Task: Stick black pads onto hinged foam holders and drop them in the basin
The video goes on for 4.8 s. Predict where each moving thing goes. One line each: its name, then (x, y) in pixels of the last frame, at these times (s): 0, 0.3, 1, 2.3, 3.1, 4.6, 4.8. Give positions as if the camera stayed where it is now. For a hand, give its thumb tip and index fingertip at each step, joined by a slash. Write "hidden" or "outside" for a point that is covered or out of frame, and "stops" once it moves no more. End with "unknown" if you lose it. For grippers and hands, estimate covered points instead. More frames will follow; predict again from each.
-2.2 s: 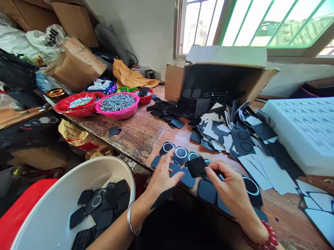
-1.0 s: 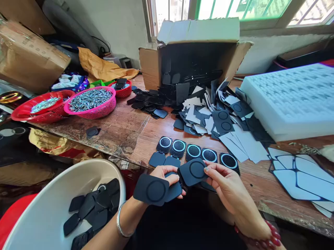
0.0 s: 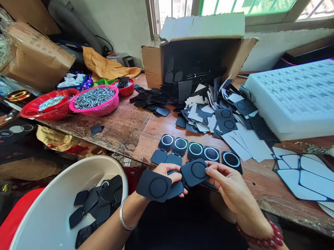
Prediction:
black pad with ring: (196, 172) (195, 172) (195, 172) (191, 169) (189, 173) hidden hidden
black pad with ring: (154, 186) (154, 186) (153, 186) (154, 192) (152, 196) (115, 183) (164, 173)
left hand: (188, 178)/(187, 176) (187, 178)/(187, 176) (190, 177)/(187, 175) (186, 170)/(185, 171) (186, 173)/(185, 175) (146, 157)/(139, 161) (191, 151)/(186, 155)
right hand: (204, 167)/(209, 176) (204, 165)/(210, 175) (203, 165)/(209, 175) (202, 166)/(203, 174) (198, 167)/(209, 175) (218, 172)/(216, 173) (197, 180)/(195, 180)

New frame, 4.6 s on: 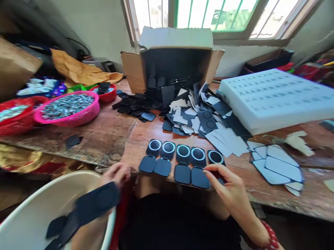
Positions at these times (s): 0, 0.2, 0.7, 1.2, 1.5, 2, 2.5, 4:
black hinged foam holder: (151, 156) (151, 156) (151, 156) (148, 155) (138, 168) (148, 191) (149, 190) (146, 192)
black pad with ring: (97, 202) (152, 181) (165, 187) (181, 166) (174, 168) (164, 178) stops
left hand: (132, 166)/(126, 171) (178, 155)/(174, 159) (171, 150)/(168, 149) (149, 160)/(144, 151) (141, 163)/(141, 167) (153, 184)/(156, 181) (153, 184)/(157, 182) (156, 180)/(155, 181)
right hand: (204, 171)/(203, 173) (186, 182)/(185, 183) (184, 202)/(183, 208) (193, 166)/(193, 172) (183, 163)/(185, 164) (170, 171)/(173, 174) (171, 170)/(173, 174) (170, 172)/(178, 179)

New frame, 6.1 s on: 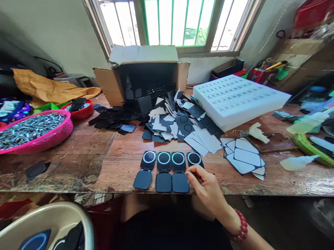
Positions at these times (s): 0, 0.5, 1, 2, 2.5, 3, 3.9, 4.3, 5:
two-pad backing sheet: (185, 125) (185, 125) (185, 125) (185, 125) (181, 124) (123, 174) (140, 195) (140, 196) (125, 197)
black pad with ring: hidden hidden hidden hidden hidden hidden hidden (140, 195) (86, 227)
right hand: (186, 172)/(185, 178) (207, 158)/(205, 160) (237, 155)/(244, 152) (195, 141)/(194, 141) (179, 127)/(183, 129) (127, 192)/(123, 191) (143, 188)/(142, 196) (145, 187)/(148, 196) (124, 216)/(116, 203)

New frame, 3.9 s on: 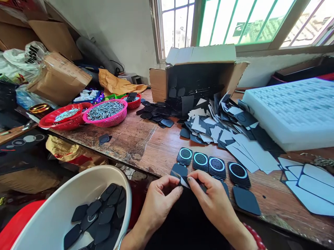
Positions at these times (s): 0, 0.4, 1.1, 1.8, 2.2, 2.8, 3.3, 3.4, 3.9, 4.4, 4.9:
black hinged foam holder: (182, 165) (182, 165) (182, 165) (182, 165) (182, 165) (182, 165) (182, 165) (182, 165) (182, 165) (179, 158) (174, 187)
two-pad backing sheet: (184, 183) (183, 184) (167, 180) (166, 176) (175, 175) (210, 170) (333, 197) (315, 183) stops
black pad with ring: hidden (184, 183) (140, 190) (146, 192) (150, 191) (157, 190) (163, 190) (171, 198) (160, 192) (173, 176) (149, 187)
black pad with ring: hidden hidden hidden hidden (193, 187) (243, 184) (239, 177) (239, 176) (185, 178) (205, 163) (198, 180)
left hand: (187, 188)/(184, 186) (190, 192)/(190, 181) (163, 174)/(165, 170) (168, 173)/(172, 168) (172, 174)/(176, 175) unknown
right hand: (189, 178)/(186, 185) (190, 178)/(190, 187) (171, 195)/(167, 181) (182, 180)/(174, 175) (188, 189)/(182, 192) (234, 180)/(262, 158) (312, 182)/(323, 179) (262, 180)/(260, 182) (196, 175)/(197, 177) (215, 163)/(217, 167) (207, 174)/(210, 183)

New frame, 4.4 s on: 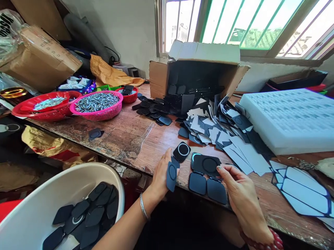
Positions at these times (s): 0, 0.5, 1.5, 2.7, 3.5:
black hinged foam holder: (177, 158) (174, 189) (183, 203) stops
black pad with ring: (171, 176) (147, 189) (159, 198) stops
black pad with ring: (206, 165) (199, 183) (195, 194) stops
left hand: (178, 170)/(174, 149) (176, 182)/(174, 184) (192, 196)/(189, 196) (188, 196)/(189, 196) (190, 195)/(187, 195)
right hand: (217, 165)/(217, 169) (209, 177)/(210, 185) (204, 186)/(205, 193) (202, 186)/(204, 193) (203, 188)/(206, 196)

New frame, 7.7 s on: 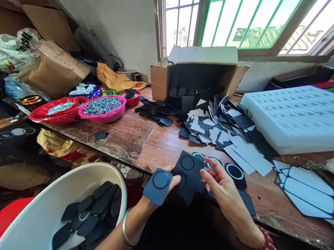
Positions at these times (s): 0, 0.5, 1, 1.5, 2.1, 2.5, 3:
black hinged foam holder: (198, 165) (198, 165) (198, 165) (198, 165) (188, 170) (178, 185) (176, 195)
black pad with ring: (158, 186) (146, 186) (149, 170) (168, 198) (229, 176) (203, 184) (191, 188)
black two-pad sheet: (187, 175) (172, 184) (161, 160) (160, 157) (160, 160) stops
left hand: (184, 178)/(187, 174) (171, 174)/(173, 171) (160, 155)/(157, 141) (174, 163)/(175, 154) (190, 181)/(190, 166) (182, 182)/(179, 174) (180, 192)/(179, 186)
right hand: (199, 170)/(200, 161) (183, 175)/(179, 169) (177, 172)/(173, 172) (188, 205)/(183, 212) (245, 181)/(244, 186) (216, 180)/(217, 189) (201, 182)/(204, 190)

